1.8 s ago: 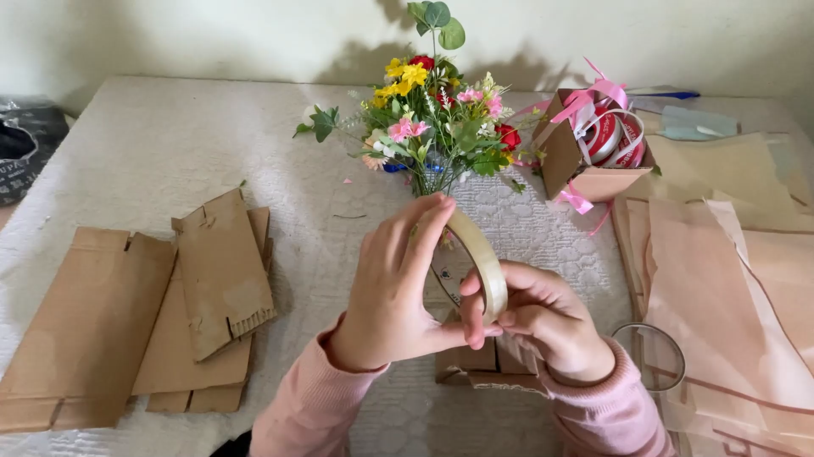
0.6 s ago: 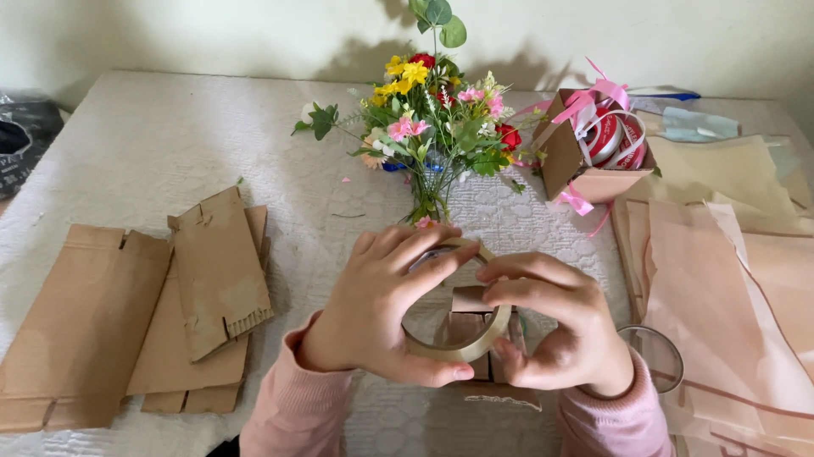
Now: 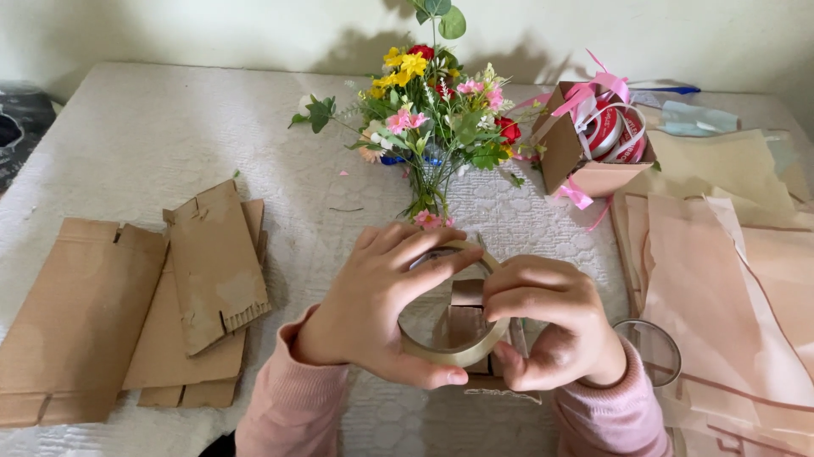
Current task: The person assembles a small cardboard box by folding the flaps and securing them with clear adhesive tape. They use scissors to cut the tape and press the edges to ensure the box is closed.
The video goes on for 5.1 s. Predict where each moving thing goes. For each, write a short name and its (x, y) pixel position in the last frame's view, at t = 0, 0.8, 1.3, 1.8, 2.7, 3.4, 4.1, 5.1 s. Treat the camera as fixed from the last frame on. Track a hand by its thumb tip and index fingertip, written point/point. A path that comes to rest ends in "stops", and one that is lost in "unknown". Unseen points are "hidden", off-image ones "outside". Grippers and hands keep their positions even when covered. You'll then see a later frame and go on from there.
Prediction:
roll of clear tape: (453, 305) (453, 298) (455, 299) (461, 302) (457, 304) (455, 295) (448, 270) (460, 315)
left hand: (464, 383)/(479, 255) (463, 374)/(477, 252) (465, 374)/(480, 251) (471, 377)/(486, 256) (468, 384)/(484, 258) (470, 370)/(481, 250) (480, 343)/(452, 211) (463, 389)/(477, 276)
right hand: (495, 337)/(491, 321) (505, 335)/(487, 313) (494, 334)/(490, 312) (519, 325)/(494, 315) (518, 319)/(491, 316) (497, 325)/(486, 315) (506, 307)/(508, 288) (607, 267)/(602, 267)

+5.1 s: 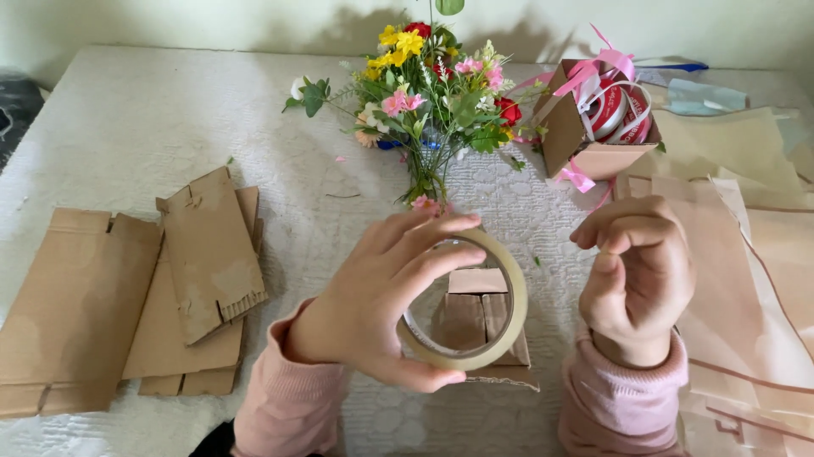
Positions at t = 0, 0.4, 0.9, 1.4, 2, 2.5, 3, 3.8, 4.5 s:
roll of clear tape: (460, 300) (432, 322) (403, 345) (427, 361) (375, 353) (380, 345) (400, 348) (400, 341) (401, 339)
left hand: (464, 375)/(478, 260) (420, 389)/(447, 303) (399, 335)/(421, 336) (450, 377)/(456, 373) (400, 375)/(426, 366) (387, 353)/(420, 348) (416, 344)/(430, 347) (417, 342)/(428, 351) (437, 344)/(433, 354)
right hand: (614, 249)/(607, 250) (614, 278)/(621, 296) (590, 368)/(585, 345) (571, 348)/(611, 331) (590, 363)/(640, 358) (565, 347)/(600, 342) (538, 339)/(554, 319) (514, 339)/(527, 299) (557, 432)/(513, 357)

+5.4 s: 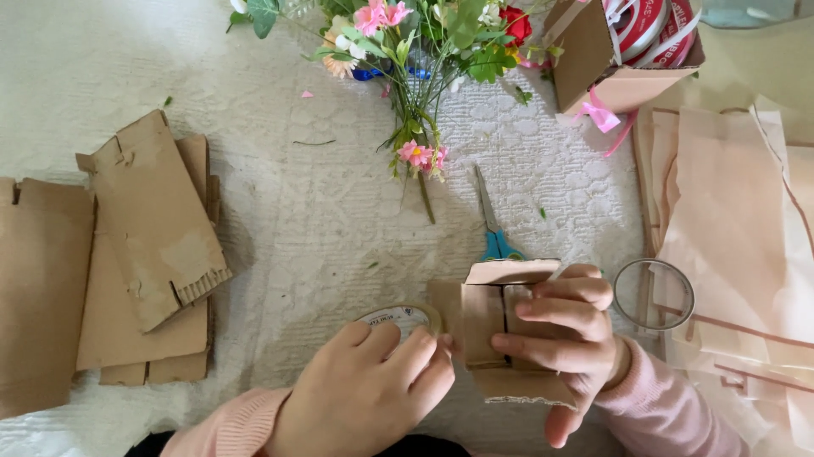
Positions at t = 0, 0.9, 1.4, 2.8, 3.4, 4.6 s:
small cardboard box with flaps: (507, 328) (510, 327) (515, 339) (504, 374) (500, 351) (505, 327)
left hand: (432, 343)/(438, 349) (442, 348)/(448, 346) (419, 356)/(451, 345) (420, 387)/(422, 392) outside/(430, 363) (497, 388)/(439, 372)
right hand: (559, 444)/(499, 344) (506, 450)/(478, 345) (531, 348)/(528, 374) (515, 427)/(535, 359) (499, 383)/(512, 412) (514, 348)/(524, 336)

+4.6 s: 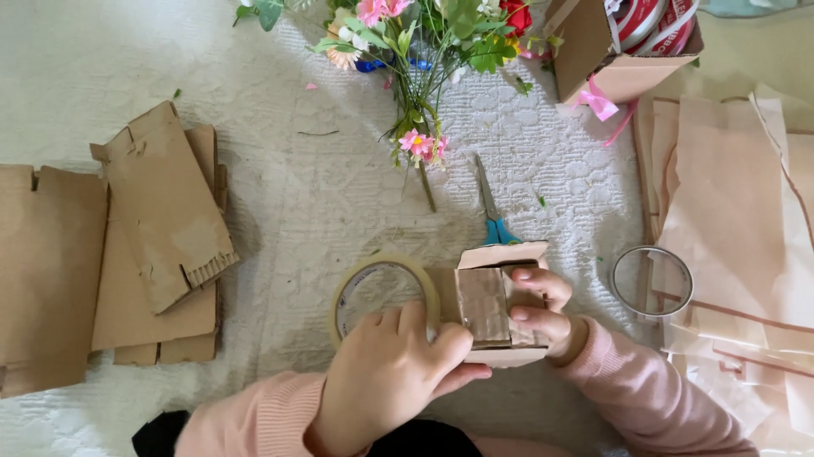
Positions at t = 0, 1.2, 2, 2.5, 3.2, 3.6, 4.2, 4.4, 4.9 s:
roll of clear tape: (384, 305) (389, 307) (393, 303) (394, 282) (385, 304) (374, 287) (366, 290) (361, 300) hidden
small cardboard box with flaps: (500, 306) (505, 311) (503, 304) (500, 285) (497, 292) (489, 296) (489, 292) (487, 293) (481, 295)
left hand: (493, 367)/(437, 351) (492, 378)/(438, 352) (488, 371)/(436, 345) (472, 331)/(434, 324) (435, 335)/(401, 328) (396, 305)/(431, 309) (360, 295)/(401, 297) (396, 303)/(390, 310) (386, 310)/(370, 297)
right hand: (511, 330)/(520, 318) (502, 326)/(508, 327) (518, 328)/(552, 312) (466, 330)/(557, 280) (493, 343)/(545, 294) (495, 330)/(535, 299) (495, 328)/(532, 292) (492, 329)/(529, 297) (489, 328)/(528, 297)

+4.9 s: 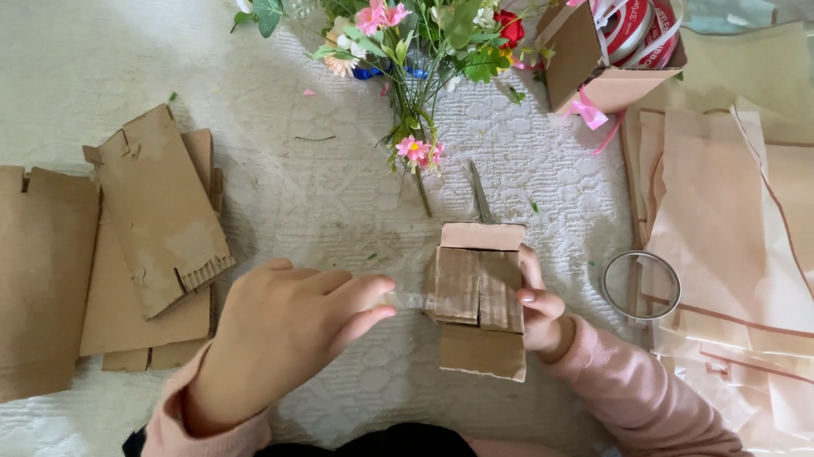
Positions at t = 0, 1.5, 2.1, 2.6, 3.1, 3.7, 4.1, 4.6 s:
small cardboard box with flaps: (480, 294) (484, 307) (493, 303) (507, 314) (505, 297) (510, 300) (517, 297) (510, 248)
left hand: (389, 308)/(373, 295) (402, 324)/(418, 307) (411, 318)/(402, 308) (435, 316)/(426, 310) (443, 325)/(442, 297) (435, 302)/(427, 302) (437, 299)/(431, 299) (448, 291)/(462, 290)
right hand: (487, 328)/(526, 296) (477, 350)/(502, 286) (495, 324)/(515, 287) (508, 367)/(488, 290) (518, 354)/(503, 278) (535, 315)/(496, 311) (529, 315)/(498, 309) (540, 292)/(533, 191)

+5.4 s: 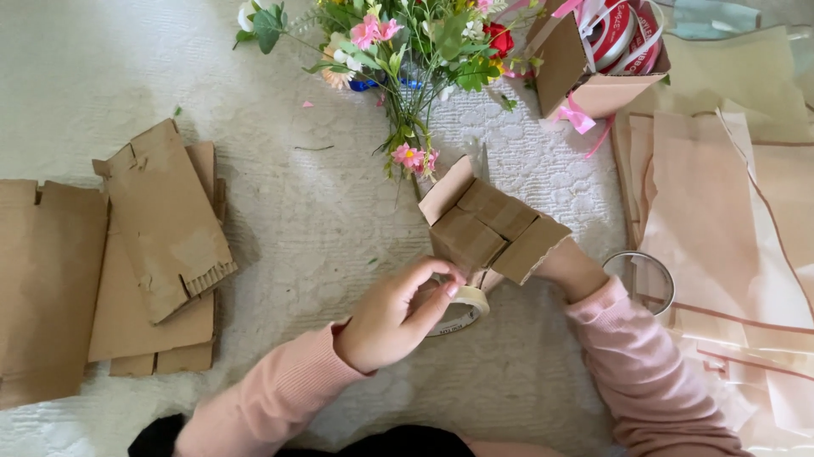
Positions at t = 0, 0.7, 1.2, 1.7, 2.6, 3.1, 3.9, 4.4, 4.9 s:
roll of clear tape: (453, 308) (453, 310) (456, 316) (458, 317) (457, 316) (450, 319) (365, 228) stops
small cardboard box with flaps: (486, 227) (486, 227) (486, 227) (486, 227) (486, 227) (486, 227) (486, 227) (541, 253) (527, 279)
blue-handled scissors: (485, 163) (511, 178) (730, 225) (586, 379) (566, 354) (640, 395) (489, 202) (526, 300) (526, 300)
left hand: (449, 285)/(461, 280) (448, 287)/(458, 283) (458, 294)/(456, 293) (460, 297)/(457, 295) (464, 309)/(460, 294) (461, 319)/(459, 313) (390, 221)/(359, 169) (505, 303)/(498, 194) (520, 327)/(485, 232)
right hand: (481, 270)/(482, 204) (497, 248)/(506, 192) (736, 265)/(755, 139) outside/(579, 375) (578, 429)/(559, 355) outside/(623, 381) (526, 258)/(514, 214) (527, 254)/(518, 236) (612, 349)/(590, 206)

